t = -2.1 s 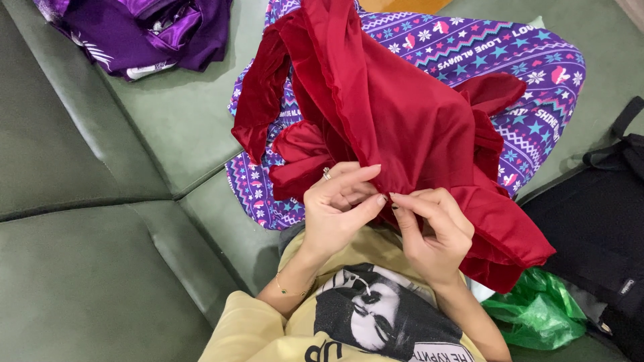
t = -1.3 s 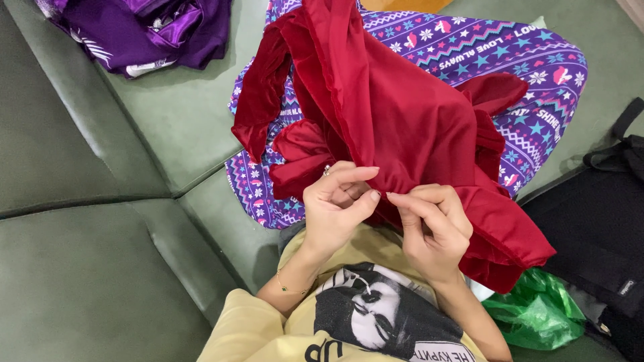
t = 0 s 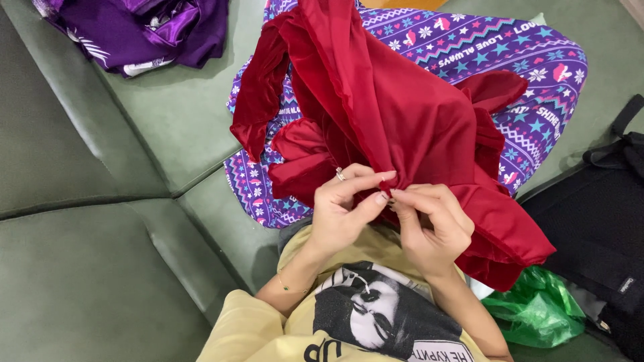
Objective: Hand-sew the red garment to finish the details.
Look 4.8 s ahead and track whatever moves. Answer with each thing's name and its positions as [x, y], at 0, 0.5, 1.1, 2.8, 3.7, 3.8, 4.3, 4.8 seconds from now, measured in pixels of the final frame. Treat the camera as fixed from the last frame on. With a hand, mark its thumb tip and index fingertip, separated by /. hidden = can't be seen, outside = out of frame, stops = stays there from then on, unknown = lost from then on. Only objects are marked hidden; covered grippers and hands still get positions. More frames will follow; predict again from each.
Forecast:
red satin and velvet garment: [392, 133] [394, 133] [382, 130] [387, 146] [395, 159] [384, 159] [394, 140] [390, 145]
sewing needle with red thread: [390, 196] [393, 193] [395, 182] hidden hidden hidden hidden hidden
left hand: [388, 195]/[388, 171] [392, 197]/[393, 172] [385, 192]/[399, 171] [374, 165]/[377, 162] [327, 75]/[339, 86] [328, 38]/[336, 54] outside [432, 197]/[452, 175]
right hand: [396, 188]/[394, 194] [399, 182]/[396, 188] [402, 182]/[400, 180] outside [443, 277]/[463, 295] [523, 319]/[506, 305] [565, 264]/[558, 278] [493, 249]/[497, 257]

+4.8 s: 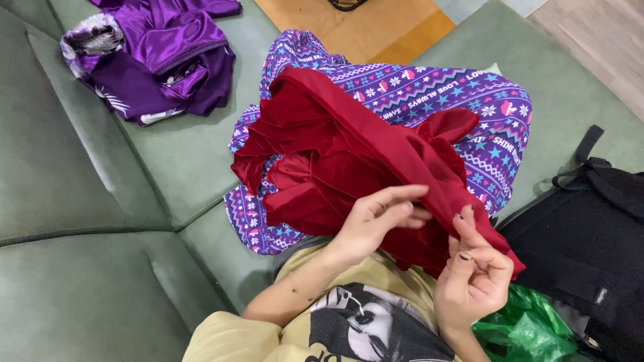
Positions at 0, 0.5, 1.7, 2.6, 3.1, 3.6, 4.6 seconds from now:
sewing needle with red thread: hidden [410, 216] [400, 213] [398, 213] [398, 212] [396, 210] [393, 210]
left hand: [410, 207]/[426, 189] [393, 206]/[392, 182] [393, 210]/[390, 185] [392, 211]/[389, 185] [392, 211]/[389, 185] [393, 212]/[389, 184] [384, 206]/[379, 182]
right hand: [466, 249]/[470, 256] [420, 216]/[416, 216] [408, 217]/[405, 209] [406, 216]/[403, 208] [406, 218]/[403, 208] [409, 208]/[402, 206] [407, 215]/[396, 208]

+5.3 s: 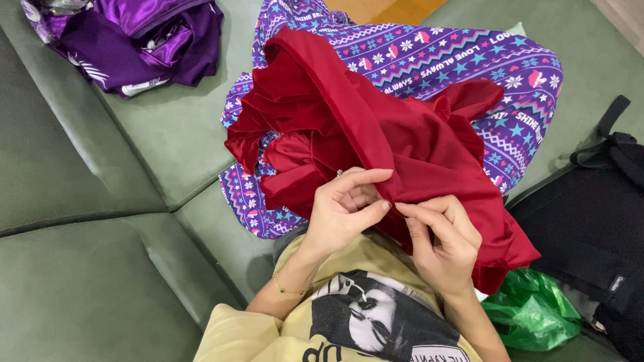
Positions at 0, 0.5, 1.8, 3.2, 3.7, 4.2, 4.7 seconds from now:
sewing needle with red thread: [396, 207] [394, 207] [394, 206] [386, 200] stops
left hand: [391, 204]/[388, 173] [388, 202]/[383, 174] [393, 205]/[386, 171] [379, 195]/[374, 171] stops
right hand: [411, 208]/[399, 204] [407, 212]/[399, 206] [404, 199]/[399, 203] [399, 199]/[391, 197] [398, 203]/[391, 199] [400, 197]/[393, 198] [398, 197]/[390, 195]

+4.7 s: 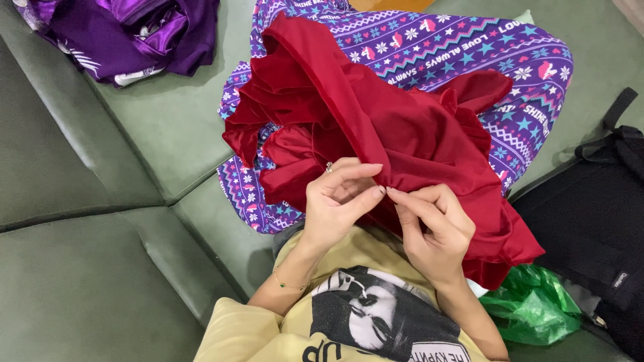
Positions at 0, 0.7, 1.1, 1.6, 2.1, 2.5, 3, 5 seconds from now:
red satin and velvet garment: [382, 138] [380, 139] [379, 138] [379, 139] [380, 139] [379, 139] [380, 139] [384, 155]
left hand: [382, 191]/[377, 167] [374, 187]/[368, 166] [377, 190]/[371, 165] [373, 183]/[369, 163] [371, 185]/[364, 163] [372, 187]/[365, 167] [377, 187]/[377, 164] [398, 189]/[393, 175]

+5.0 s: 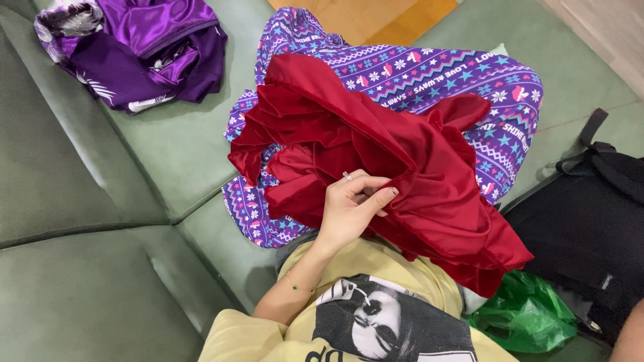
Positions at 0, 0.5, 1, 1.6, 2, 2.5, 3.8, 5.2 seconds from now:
red satin and velvet garment: [380, 161] [386, 163] [393, 160] [393, 162] [395, 154] stops
left hand: [394, 191]/[390, 179] [393, 187]/[391, 178] [402, 184]/[407, 176] [377, 179]/[330, 146] [380, 193]/[369, 168] [383, 197]/[377, 178] [385, 201]/[378, 181] [379, 194]/[371, 175]

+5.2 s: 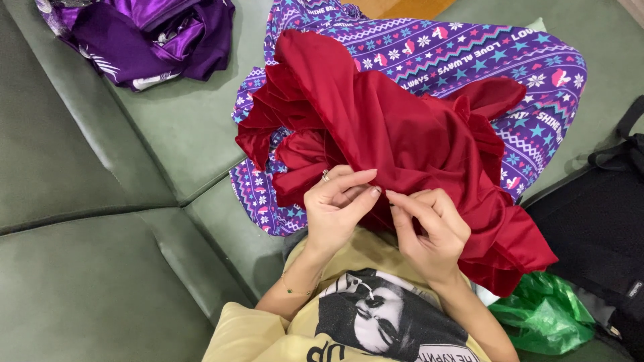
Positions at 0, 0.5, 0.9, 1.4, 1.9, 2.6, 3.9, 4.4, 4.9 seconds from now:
sewing needle with red thread: [387, 197] [386, 199] [385, 199] [386, 197] [382, 192] [381, 193] [382, 199] [383, 199] [377, 187]
left hand: [378, 191]/[370, 171] [378, 195]/[371, 170] [378, 196]/[371, 173] [380, 195]/[370, 166] [372, 188]/[364, 166] [371, 190]/[363, 167] [373, 193]/[365, 170] [375, 195]/[368, 165] [362, 183]/[359, 167]
right hand: [397, 198]/[391, 194] [396, 196]/[392, 196] [394, 195]/[391, 196] [392, 192]/[390, 193] [396, 193]/[388, 192] [399, 196]/[384, 190] [389, 197]/[382, 195] [389, 191]/[387, 195] [395, 187]/[381, 185]

